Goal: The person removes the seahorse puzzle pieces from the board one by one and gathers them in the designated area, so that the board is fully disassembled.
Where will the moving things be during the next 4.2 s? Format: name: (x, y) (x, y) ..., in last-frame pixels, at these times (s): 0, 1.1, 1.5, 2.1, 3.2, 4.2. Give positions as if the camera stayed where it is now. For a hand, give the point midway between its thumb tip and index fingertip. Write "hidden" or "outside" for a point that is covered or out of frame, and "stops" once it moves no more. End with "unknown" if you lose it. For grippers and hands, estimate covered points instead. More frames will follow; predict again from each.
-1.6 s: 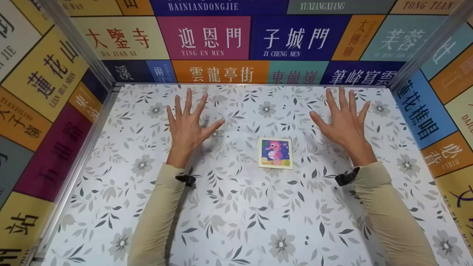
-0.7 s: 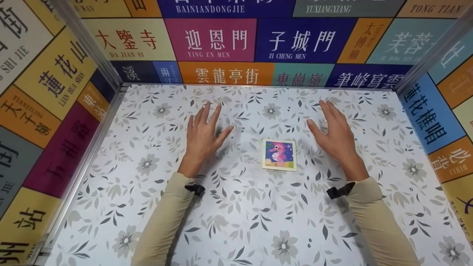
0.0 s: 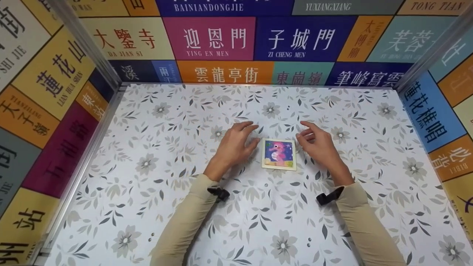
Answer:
left hand: (263, 129) (286, 139) (286, 139) (288, 141) stops
right hand: (302, 125) (295, 140) stops

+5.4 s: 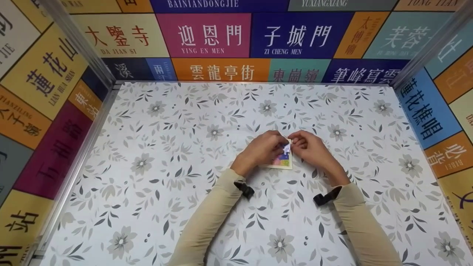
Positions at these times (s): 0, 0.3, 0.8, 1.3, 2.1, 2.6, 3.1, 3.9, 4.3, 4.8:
dark blue corner puzzle piece with white spots: (284, 144) (281, 141) (260, 137) (250, 140) stops
left hand: (289, 143) (285, 137) (264, 133) (254, 136) (256, 136) (261, 136) (277, 139) stops

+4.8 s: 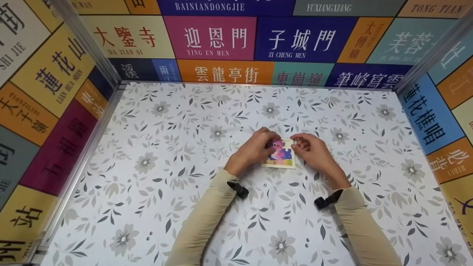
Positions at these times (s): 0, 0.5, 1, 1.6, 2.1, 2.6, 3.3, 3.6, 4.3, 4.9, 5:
pink seahorse head puzzle piece: (278, 144) (278, 144) (279, 143) (277, 140) (265, 134) (248, 131) (244, 140) (244, 141) (244, 140) hidden hidden
left hand: (282, 141) (283, 141) (284, 139) (280, 136) (267, 130) (250, 129) (246, 137) (245, 139) (244, 140) (253, 138) (257, 139)

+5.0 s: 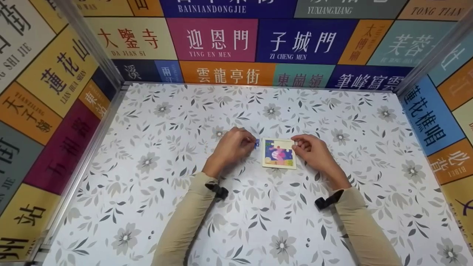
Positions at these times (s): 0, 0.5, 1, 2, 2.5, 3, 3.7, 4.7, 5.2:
teal and blue corner puzzle piece: (269, 144) (269, 144) (269, 143) (269, 143) (269, 142) (267, 141) (247, 133) (232, 139) (232, 140)
left hand: (258, 140) (273, 139) (274, 139) (275, 139) (275, 140) (272, 138) (250, 128) (235, 135) (235, 138)

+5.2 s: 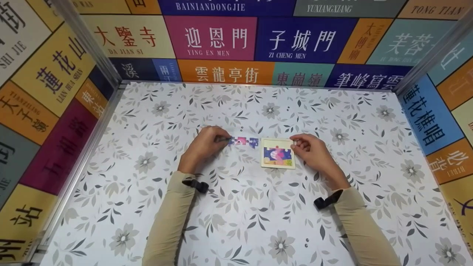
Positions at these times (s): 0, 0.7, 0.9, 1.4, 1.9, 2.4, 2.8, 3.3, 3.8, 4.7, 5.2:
dark blue edge puzzle piece: (287, 154) (287, 154) (287, 154) (287, 154) (287, 154) (287, 154) (287, 154) (287, 154) (287, 154) (286, 153) (280, 146)
left hand: (233, 137) (243, 134) (250, 139) (266, 145) (283, 149) (292, 150) (292, 151) (291, 149) (292, 150) (291, 148) (284, 143)

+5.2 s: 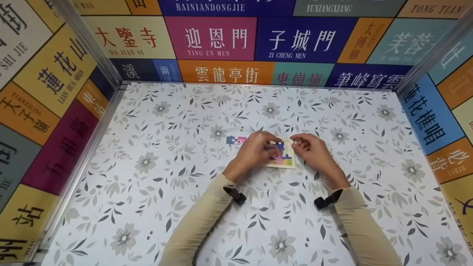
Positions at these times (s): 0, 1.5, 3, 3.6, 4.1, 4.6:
dark blue edge puzzle piece: (280, 146) (253, 152) hidden hidden hidden hidden
left hand: (284, 142) (257, 150) (264, 148) (278, 146) (283, 149) (283, 147)

